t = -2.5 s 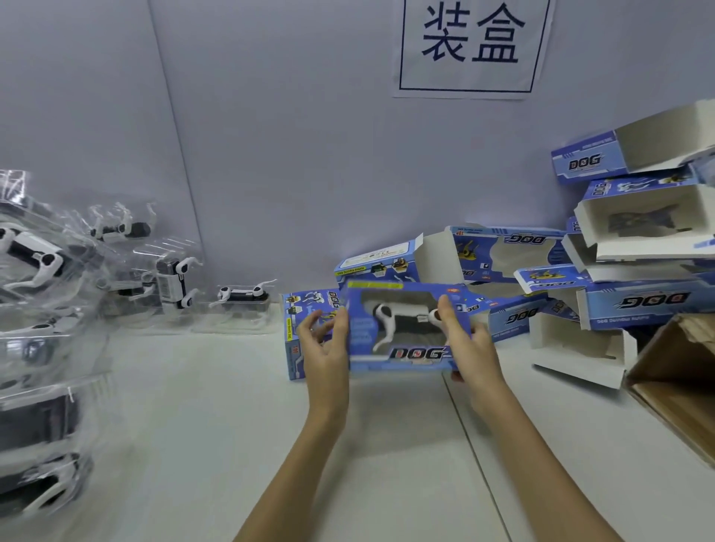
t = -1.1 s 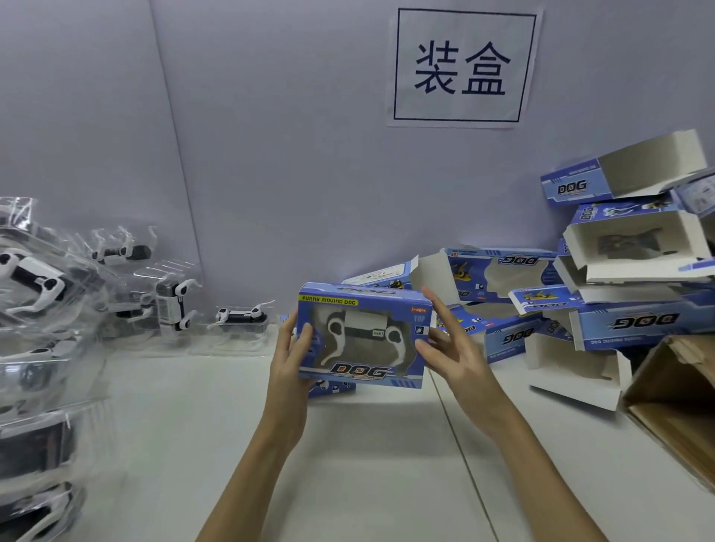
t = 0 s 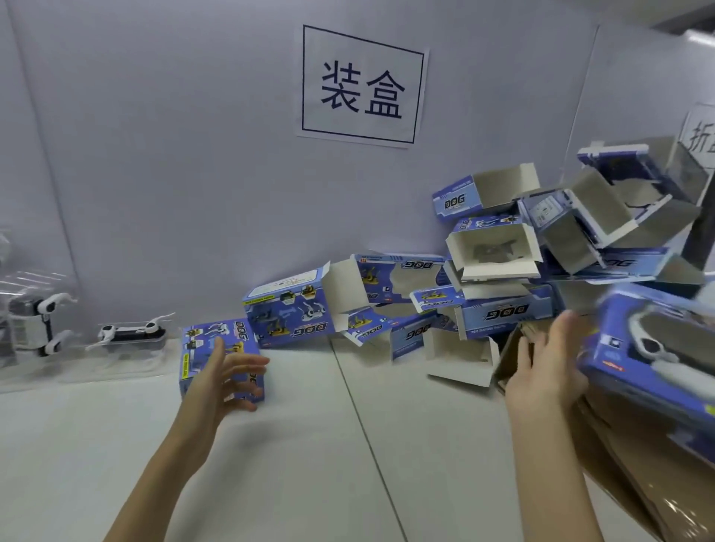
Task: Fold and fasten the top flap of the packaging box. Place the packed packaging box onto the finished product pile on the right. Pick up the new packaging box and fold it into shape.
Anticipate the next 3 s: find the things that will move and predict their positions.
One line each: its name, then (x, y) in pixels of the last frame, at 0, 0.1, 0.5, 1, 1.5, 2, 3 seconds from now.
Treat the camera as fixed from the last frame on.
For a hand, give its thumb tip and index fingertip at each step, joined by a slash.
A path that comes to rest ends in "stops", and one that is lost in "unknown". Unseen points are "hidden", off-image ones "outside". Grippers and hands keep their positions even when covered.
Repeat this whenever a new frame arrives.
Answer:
blue DOG toy box: (635, 403) (678, 410) hidden hidden hidden hidden hidden
blue DOG toy box: (220, 352) (220, 352) (220, 352) (218, 358) (222, 363) (247, 369) (283, 394)
left hand: (221, 338)/(266, 365) (225, 340)/(270, 367) (235, 343)/(259, 363) (259, 392)/(242, 363) (244, 382)/(208, 350) (225, 355)/(205, 356) (272, 363)/(244, 318)

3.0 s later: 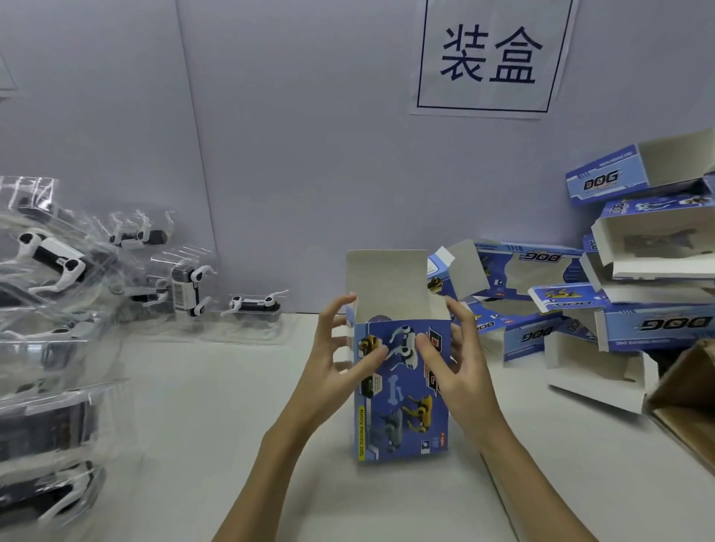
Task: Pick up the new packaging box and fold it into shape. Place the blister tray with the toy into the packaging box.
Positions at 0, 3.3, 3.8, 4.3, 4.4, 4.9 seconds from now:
blue DOG toy box: (401, 382) (393, 362) (394, 364) (356, 354) (334, 334) (327, 317)
clear blister tray with toy robot dog: (45, 430) (45, 430) (104, 406) (289, 242) (325, 225) (395, 289)
left hand: (388, 348)/(359, 299) (395, 368)/(349, 330) (395, 374)/(352, 332) (370, 355)/(328, 330) (357, 350)/(303, 328) (340, 332)/(289, 281)
right hand: (421, 337)/(441, 299) (110, 466)/(83, 357) (142, 432)/(137, 367) (309, 279)/(342, 233) (346, 263)/(383, 222) (408, 323)/(442, 292)

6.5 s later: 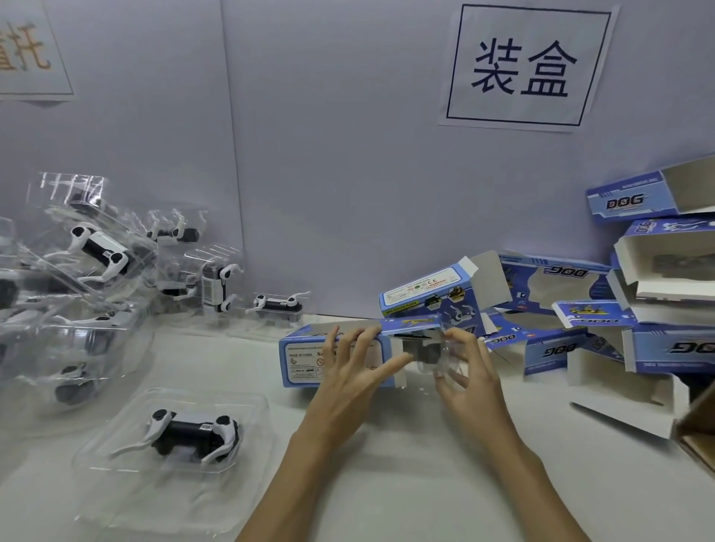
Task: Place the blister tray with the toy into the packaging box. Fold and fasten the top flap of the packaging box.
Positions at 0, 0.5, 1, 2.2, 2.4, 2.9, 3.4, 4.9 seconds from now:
blue DOG toy box: (346, 354) (349, 347) (402, 375) (406, 388) (422, 399) (426, 378) (422, 385) (409, 376)
clear blister tray with toy robot dog: (422, 353) (410, 316) (397, 324) hidden hidden (425, 381) (418, 393) hidden
left hand: (352, 385)/(402, 348) (381, 362)/(390, 315) (390, 344)/(380, 303) (383, 328)/(405, 323) (383, 325)/(379, 287) (416, 353)/(384, 310) (410, 335)/(398, 317) (359, 326)/(389, 309)
right hand: (438, 375)/(443, 328) (439, 376)/(425, 313) (457, 327)/(471, 288) (415, 345)/(446, 299) (418, 343)/(434, 309) (478, 319)/(495, 294) (450, 329)/(446, 307) (381, 360)/(422, 309)

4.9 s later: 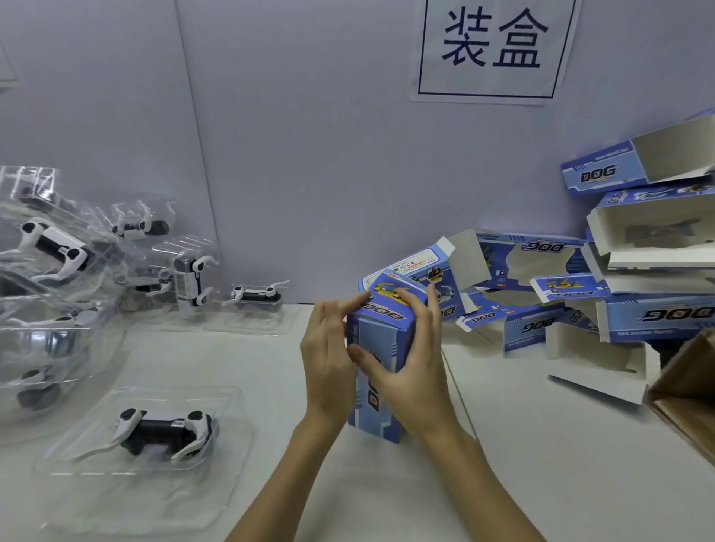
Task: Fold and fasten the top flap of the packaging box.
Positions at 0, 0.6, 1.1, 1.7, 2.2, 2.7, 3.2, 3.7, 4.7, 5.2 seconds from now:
blue DOG toy box: (383, 358) (393, 365) (379, 372) (377, 368) (375, 365) (361, 339) (363, 350) (361, 348) (359, 347) (353, 345)
left hand: (330, 310)/(361, 292) (384, 333)/(359, 303) (383, 325)/(352, 292) (353, 306)/(346, 302) (348, 307)/(346, 287) (411, 376)/(364, 285) (410, 394)/(382, 296) (408, 390)/(376, 295) (410, 390)/(376, 296) (403, 378)/(361, 287)
right hand: (353, 343)/(395, 290) (412, 346)/(415, 299) (404, 318)/(411, 294) (411, 322)/(401, 305) (402, 323)/(398, 293) (413, 319)/(420, 304) (422, 315)/(429, 298) (421, 312)/(425, 289) (417, 318)/(412, 288) (409, 325)/(411, 291)

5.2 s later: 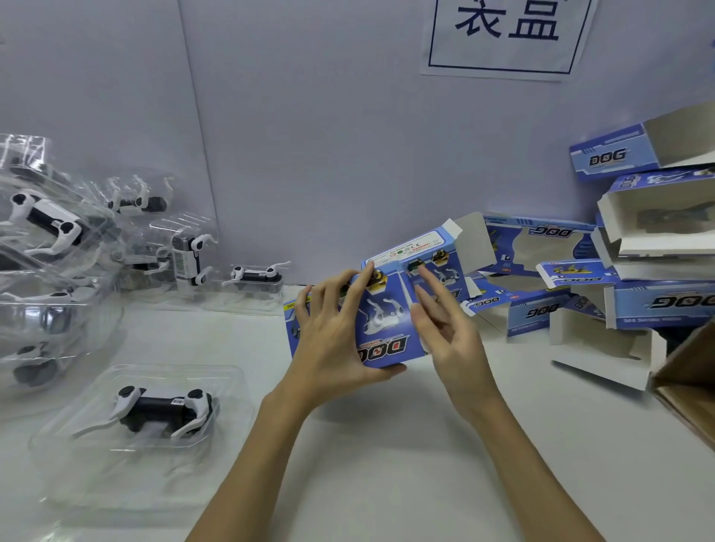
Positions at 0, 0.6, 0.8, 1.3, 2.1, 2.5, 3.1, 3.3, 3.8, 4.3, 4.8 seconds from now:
blue DOG toy box: (357, 326) (353, 314) (352, 314) (351, 312) (350, 317) (336, 319) (330, 315) (327, 318) (336, 321) (365, 326) (359, 327)
left hand: (408, 361)/(367, 268) (406, 349)/(361, 264) (405, 347)/(358, 262) (405, 345)/(357, 263) (406, 350)/(402, 289) (417, 334)/(399, 305) (406, 322)/(378, 267) (401, 323)/(382, 291) (410, 336)/(377, 280) (410, 367)/(390, 275) (336, 287)/(317, 292)
right hand: (416, 307)/(418, 273) (416, 313)/(416, 275) (416, 307)/(413, 276) (414, 313)/(412, 277) (421, 312)/(413, 280) (407, 314)/(404, 282) (382, 330)/(396, 290) (384, 325)/(388, 293) (383, 325)/(387, 293) (417, 304)/(423, 286) (406, 322)/(411, 299)

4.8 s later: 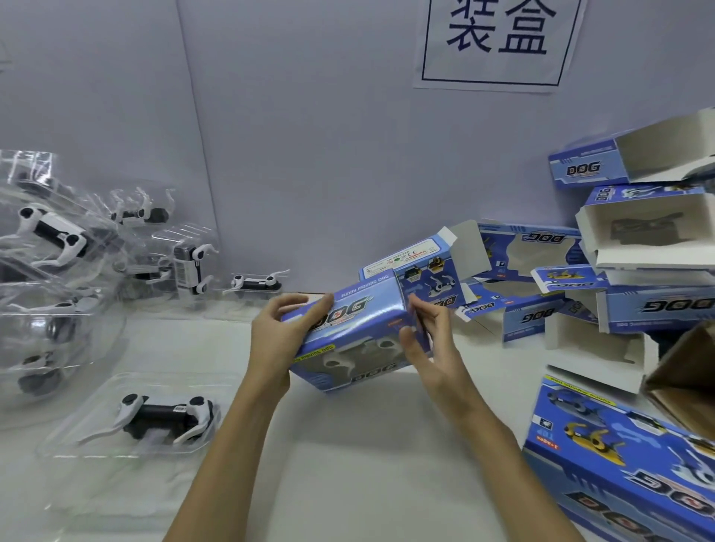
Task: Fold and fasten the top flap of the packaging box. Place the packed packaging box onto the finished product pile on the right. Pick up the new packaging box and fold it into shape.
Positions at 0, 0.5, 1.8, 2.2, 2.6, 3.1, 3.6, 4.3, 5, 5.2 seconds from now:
blue DOG toy box: (355, 333) (382, 306) (665, 194) outside hidden hidden hidden hidden hidden hidden
clear blister tray with toy robot dog: (360, 359) (378, 304) (658, 203) hidden hidden hidden hidden hidden hidden hidden
blue DOG toy box: (628, 460) (628, 460) (628, 460) (628, 460) (627, 453) (449, 390) (428, 369) (421, 350) (418, 362) (422, 366)
left hand: (333, 295)/(315, 299) (332, 295)/(346, 301) (306, 289)/(339, 299) (350, 305)/(382, 333) (365, 315)/(385, 339) (359, 312)/(375, 323) (412, 337)/(397, 339) (405, 323)/(375, 285) (403, 337)/(372, 270) (408, 341)/(381, 273)
right hand: (401, 328)/(406, 306) (441, 307)/(420, 314) (606, 248)/(588, 260) (591, 268)/(611, 269) (510, 389)/(490, 363) (418, 307)/(420, 286) (452, 311)/(459, 291) (448, 302)/(480, 266) (441, 309)/(450, 271) (446, 306)/(464, 256)

